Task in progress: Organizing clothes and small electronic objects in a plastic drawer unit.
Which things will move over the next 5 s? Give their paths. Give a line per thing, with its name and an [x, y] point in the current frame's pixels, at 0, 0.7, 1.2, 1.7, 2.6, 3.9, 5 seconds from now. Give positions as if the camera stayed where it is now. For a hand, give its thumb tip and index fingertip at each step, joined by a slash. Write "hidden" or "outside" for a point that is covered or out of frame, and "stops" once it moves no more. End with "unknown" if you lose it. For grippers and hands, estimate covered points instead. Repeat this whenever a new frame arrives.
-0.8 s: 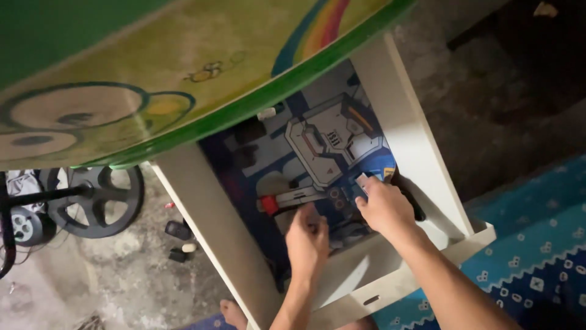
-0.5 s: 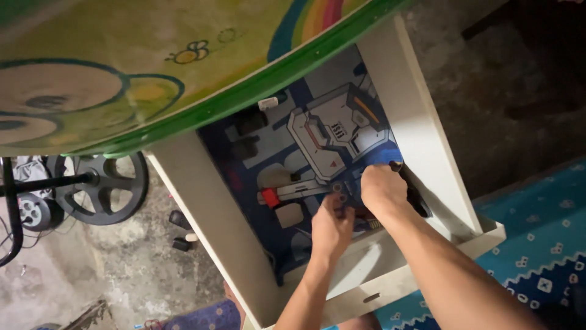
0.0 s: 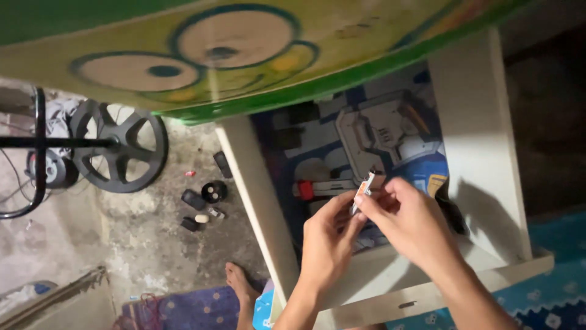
silver and orange toy car: [366, 190] [161, 249] [219, 199] [229, 182] stops
small clear bottle with black cap: hidden hidden hidden hidden hidden [286, 161] [215, 202]
left hand: [364, 214]/[360, 193] [158, 273]/[159, 255] [216, 225]/[204, 210] [233, 204]/[223, 192] [148, 249]/[128, 225] [260, 177]/[249, 157] [216, 205]/[221, 202]
right hand: [360, 200]/[373, 200] [140, 273]/[154, 254] [213, 207]/[220, 203] [229, 189]/[231, 185] [130, 230]/[135, 212] [307, 161]/[314, 144] [210, 206]/[209, 201]

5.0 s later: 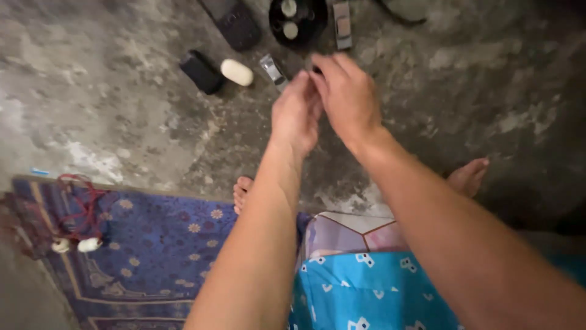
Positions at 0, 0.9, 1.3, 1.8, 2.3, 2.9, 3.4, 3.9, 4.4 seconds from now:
black phone cooling fan: hidden hidden hidden hidden hidden hidden hidden [206, 133] [220, 108]
left hand: [300, 78]/[309, 73] [407, 134]/[378, 92] unknown

